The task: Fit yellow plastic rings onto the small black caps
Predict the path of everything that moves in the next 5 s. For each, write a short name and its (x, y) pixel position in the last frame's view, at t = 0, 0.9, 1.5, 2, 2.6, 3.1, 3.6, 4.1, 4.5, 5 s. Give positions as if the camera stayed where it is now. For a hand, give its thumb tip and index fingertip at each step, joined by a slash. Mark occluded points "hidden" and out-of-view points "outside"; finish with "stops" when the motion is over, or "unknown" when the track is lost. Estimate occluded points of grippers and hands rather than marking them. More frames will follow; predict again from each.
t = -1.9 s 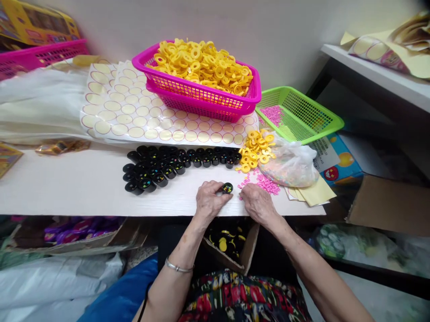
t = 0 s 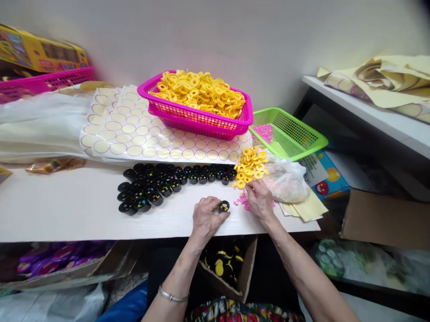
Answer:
small black cap: (224, 207) (224, 206) (222, 208) (223, 210) (225, 213) (225, 214) (255, 270) (260, 287) (249, 276) (245, 264)
yellow plastic ring with lid: hidden (240, 184) (226, 207) (223, 208) (224, 210) (226, 211) (255, 267) (260, 284) (249, 273) (245, 261)
tiny pink plastic piece: (224, 207) (224, 207) hidden hidden hidden (226, 211) (255, 267) hidden hidden hidden
left hand: (228, 213)/(223, 208) (227, 213)/(224, 207) (228, 212)/(224, 208) (222, 208)/(222, 206) (224, 199)/(225, 208) (237, 220)/(230, 210) (261, 289)/(261, 264) (268, 301)/(267, 280) (256, 286)/(256, 270) (251, 278)/(252, 259)
right hand: (250, 188)/(246, 190) (242, 186)/(241, 186) (228, 202)/(226, 206) (225, 202)/(225, 206) (224, 198)/(223, 205) (228, 202)/(227, 209) (256, 242)/(242, 246) (270, 309)/(243, 278) (253, 294)/(236, 262) (244, 277)/(235, 252)

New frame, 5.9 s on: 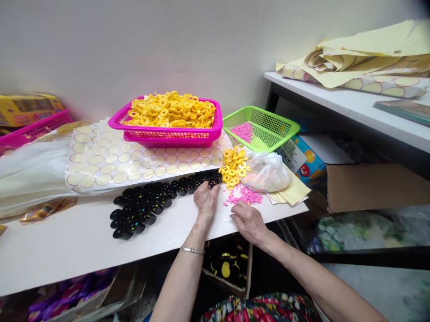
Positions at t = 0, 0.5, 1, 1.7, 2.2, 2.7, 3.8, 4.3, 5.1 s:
small black cap: (212, 184) (211, 206) (213, 215) stops
left hand: (218, 185)/(213, 191) (214, 210)/(211, 206) (213, 219)/(212, 213) (215, 219)/(213, 212) (214, 220)/(214, 213) (214, 220)/(214, 214) stops
right hand: (232, 217)/(231, 221) (227, 207)/(224, 208) (225, 215)/(224, 216) (223, 212)/(222, 214) (213, 213)/(213, 216) (213, 214)/(214, 219) (229, 219)/(227, 223) (230, 214)/(228, 220) (227, 216)/(225, 221)

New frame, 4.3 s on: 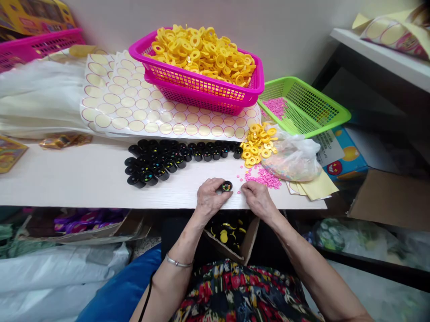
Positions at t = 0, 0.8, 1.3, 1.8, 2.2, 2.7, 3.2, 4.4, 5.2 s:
tiny pink plastic piece: hidden hidden hidden hidden hidden (237, 189) (226, 184) stops
right hand: (245, 190)/(241, 195) (241, 191)/(237, 195) (239, 191)/(238, 195) (236, 191)/(233, 194) (241, 192)/(237, 195) (239, 191)/(238, 193) (228, 184)/(228, 190) (258, 165)/(255, 166) (251, 160)/(250, 160)

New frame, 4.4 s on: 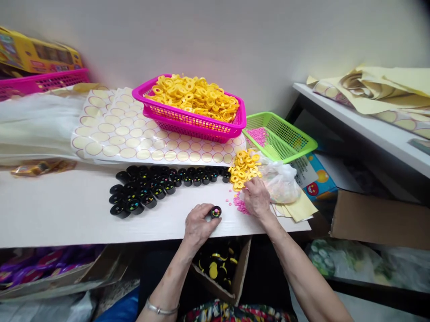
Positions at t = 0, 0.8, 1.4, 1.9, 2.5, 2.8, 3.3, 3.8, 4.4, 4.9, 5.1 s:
small black cap: (216, 212) (216, 212) (217, 211) (217, 211) (217, 211) (217, 212) (217, 215) (214, 214) (233, 266) (221, 309) (220, 317)
yellow plastic ring with lid: hidden (240, 180) (219, 224) (218, 219) (217, 210) (218, 209) (218, 213) (215, 211) (234, 262) (225, 300) (225, 307)
left hand: (217, 218)/(217, 211) (217, 218)/(217, 210) (215, 220)/(215, 217) (220, 221)/(217, 214) (213, 206)/(214, 209) (217, 206)/(217, 208) (218, 206)/(217, 206) (220, 208)/(220, 205) (235, 260)/(232, 245) (227, 293)/(226, 283) (229, 301)/(225, 293)
right hand: (247, 189)/(244, 190) (240, 184)/(239, 185) (229, 229)/(221, 231) (219, 227)/(214, 223) (219, 215)/(220, 214) (217, 214)/(217, 214) (218, 203)/(217, 209) (216, 205)/(216, 211) (234, 265)/(237, 257) (227, 313)/(230, 299) outside/(228, 306)

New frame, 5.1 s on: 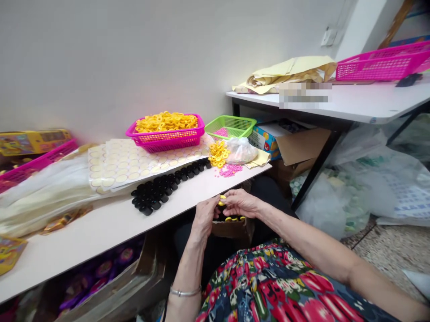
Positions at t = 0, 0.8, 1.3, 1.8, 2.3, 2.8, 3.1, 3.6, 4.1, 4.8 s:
small black cap: (221, 206) hidden hidden (232, 181) (239, 180) (233, 182) (229, 184) (228, 194) hidden hidden
yellow plastic ring with lid: (222, 201) (236, 192) (233, 189) (232, 180) (238, 180) (233, 181) (229, 183) (229, 194) hidden hidden
left hand: (222, 196)/(223, 203) (237, 191)/(238, 193) (232, 183)/(233, 189) (240, 184)/(236, 174) (246, 181)/(233, 170) (236, 185)/(231, 168) (234, 188)/(227, 171) (225, 197)/(225, 178) (199, 170)/(193, 170) (203, 174)/(200, 174)
right hand: (222, 202)/(224, 201) (234, 200)/(234, 193) (230, 193)/(230, 189) (235, 182)/(232, 180) (247, 175)/(236, 178) (235, 187)/(229, 182) (228, 188)/(225, 186) (227, 198)/(222, 195) (225, 207)/(222, 204) (219, 177)/(218, 180)

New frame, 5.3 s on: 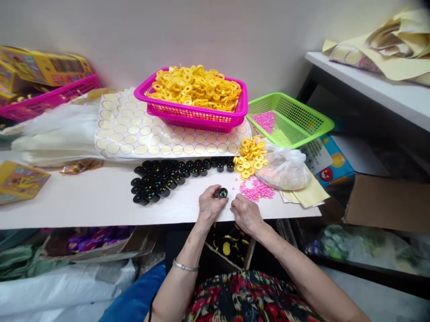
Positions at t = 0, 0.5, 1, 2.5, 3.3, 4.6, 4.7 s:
left hand: (226, 198)/(222, 187) (227, 199)/(224, 189) (225, 199)/(224, 190) (228, 200)/(228, 193) (228, 201)/(230, 195) (228, 204)/(223, 189) (226, 202)/(222, 189)
right hand: (234, 208)/(233, 211) (236, 206)/(234, 212) (231, 206)/(228, 208) (228, 194)/(227, 198) (229, 196)/(224, 196) (248, 178)/(246, 180) (249, 177)/(246, 179)

